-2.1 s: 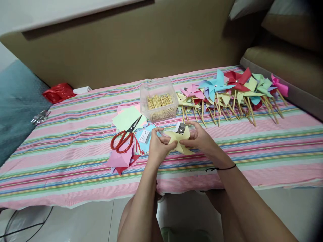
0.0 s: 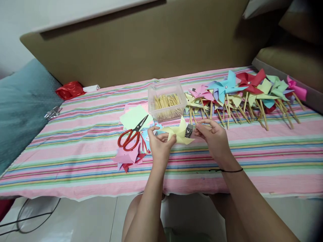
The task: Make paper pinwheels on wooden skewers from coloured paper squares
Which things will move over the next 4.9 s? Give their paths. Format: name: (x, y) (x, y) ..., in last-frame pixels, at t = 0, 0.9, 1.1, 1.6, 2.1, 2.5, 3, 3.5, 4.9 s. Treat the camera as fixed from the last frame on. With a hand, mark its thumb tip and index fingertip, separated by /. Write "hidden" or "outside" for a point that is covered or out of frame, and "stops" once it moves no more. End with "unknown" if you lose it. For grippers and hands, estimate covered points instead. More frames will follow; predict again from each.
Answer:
left hand: (176, 134)/(160, 130) (179, 134)/(162, 130) (179, 134)/(161, 131) (179, 134)/(160, 130) (178, 134)/(161, 130) (178, 134)/(161, 130) (180, 135)/(163, 130) (181, 134)/(164, 129) (183, 134)/(165, 126)
right hand: (196, 124)/(198, 124) (182, 136)/(183, 136) (182, 136)/(183, 136) (182, 135)/(182, 136) (182, 135)/(182, 136) (182, 135)/(182, 136) (183, 136)/(187, 135) (185, 135)/(193, 118) (186, 135)/(198, 114)

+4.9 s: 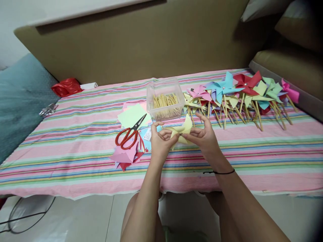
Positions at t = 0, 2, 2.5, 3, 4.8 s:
yellow paper pinwheel: (182, 132) (159, 150) (158, 151) (151, 148) (147, 139)
left hand: (180, 133)/(163, 125) (153, 145)/(152, 129) (152, 146)/(152, 126) (143, 142)/(142, 130) (140, 135)/(140, 125)

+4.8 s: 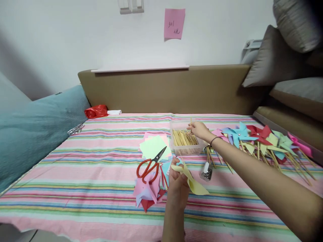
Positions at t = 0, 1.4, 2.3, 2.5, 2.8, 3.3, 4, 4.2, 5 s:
yellow paper pinwheel: (190, 179) (212, 189) (210, 192) (212, 194) (213, 193) (211, 190) (187, 169) (186, 167) (184, 165)
wooden skewer: (191, 126) (227, 183) (230, 187) (233, 190) (235, 191) (234, 192) (208, 187) stops
left hand: (186, 174)/(178, 161) (218, 180)/(200, 171) (216, 183)/(195, 173) (218, 181)/(196, 172) (222, 182)/(200, 174) (221, 183)/(199, 169) (189, 169)/(178, 169) (187, 168)/(175, 170) (185, 167)/(170, 170)
right hand: (186, 127)/(185, 126) (224, 185)/(220, 181) (228, 189)/(222, 183) (231, 191)/(225, 186) (233, 193)/(227, 187) (228, 192)/(221, 188) (214, 195)/(215, 203) (216, 194)/(215, 201) (216, 196)/(217, 203)

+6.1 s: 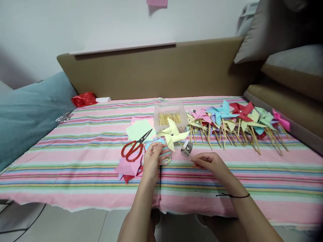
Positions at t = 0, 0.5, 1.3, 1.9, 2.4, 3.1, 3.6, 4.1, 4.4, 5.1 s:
yellow paper pinwheel: (173, 135) (217, 111) (203, 115) stops
wooden skewer: (186, 152) (220, 130) (211, 129) hidden hidden hidden hidden hidden hidden hidden
small clear lid with white label: (154, 147) (154, 147) (154, 147) (155, 149) (140, 145) (150, 147) (157, 151) stops
light blue paper square: (161, 148) (161, 148) (161, 148) (161, 148) (156, 153) (172, 138) (194, 143) outside hidden hidden
left hand: (163, 144)/(162, 145) (176, 155)/(172, 154) (162, 152)/(158, 153) (159, 154)/(154, 150) (140, 148)/(135, 147) (152, 151)/(145, 146) (152, 155)/(148, 149) outside unknown
right hand: (193, 159)/(193, 163) (220, 137)/(219, 141) (220, 130)/(218, 133) (167, 160)/(162, 160) (166, 160)/(163, 160) (183, 141)/(183, 142) (202, 143)/(202, 143) outside unknown

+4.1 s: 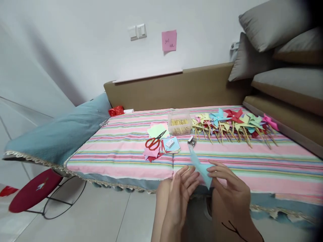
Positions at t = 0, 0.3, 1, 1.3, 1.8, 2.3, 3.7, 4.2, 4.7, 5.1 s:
light blue paper square: (201, 167) (206, 209) (218, 235) (220, 235) (216, 216) (205, 192) (150, 148) (149, 147) (147, 148) (148, 151)
left hand: (179, 172)/(190, 168) (201, 205)/(195, 187) (212, 226)/(205, 206) (211, 220)/(206, 206) (208, 208)/(203, 194) (190, 189)/(189, 185) (147, 154)/(147, 155) (149, 157)/(146, 153) (147, 159)/(147, 151) (148, 156)/(149, 154)
right hand: (211, 175)/(210, 175) (233, 212)/(226, 219) (252, 240)/(239, 214) outside (233, 212)/(235, 208) (230, 198)/(239, 197) (153, 143)/(152, 145) (153, 139)/(152, 141) (158, 144)/(154, 144) (156, 140)/(154, 139)

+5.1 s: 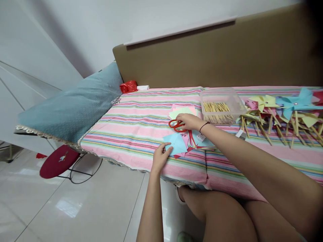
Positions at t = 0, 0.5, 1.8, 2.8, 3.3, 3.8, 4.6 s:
small clear lid with white label: hidden hidden (201, 129) (188, 128) hidden hidden (235, 137)
red-handled scissors: (181, 124) (181, 131) (183, 127) stops
light blue paper square: (203, 140) (203, 140) (203, 140) (209, 132) (218, 131) (211, 134) outside
left hand: (171, 148)/(172, 144) (176, 148)/(173, 141) (204, 132)/(200, 130) (190, 128)/(188, 129) unknown
right hand: (182, 128)/(178, 125) (182, 132)/(178, 132) (213, 143)/(207, 141) (218, 138)/(216, 141) (219, 137)/(216, 139) (214, 142)/(213, 147) outside

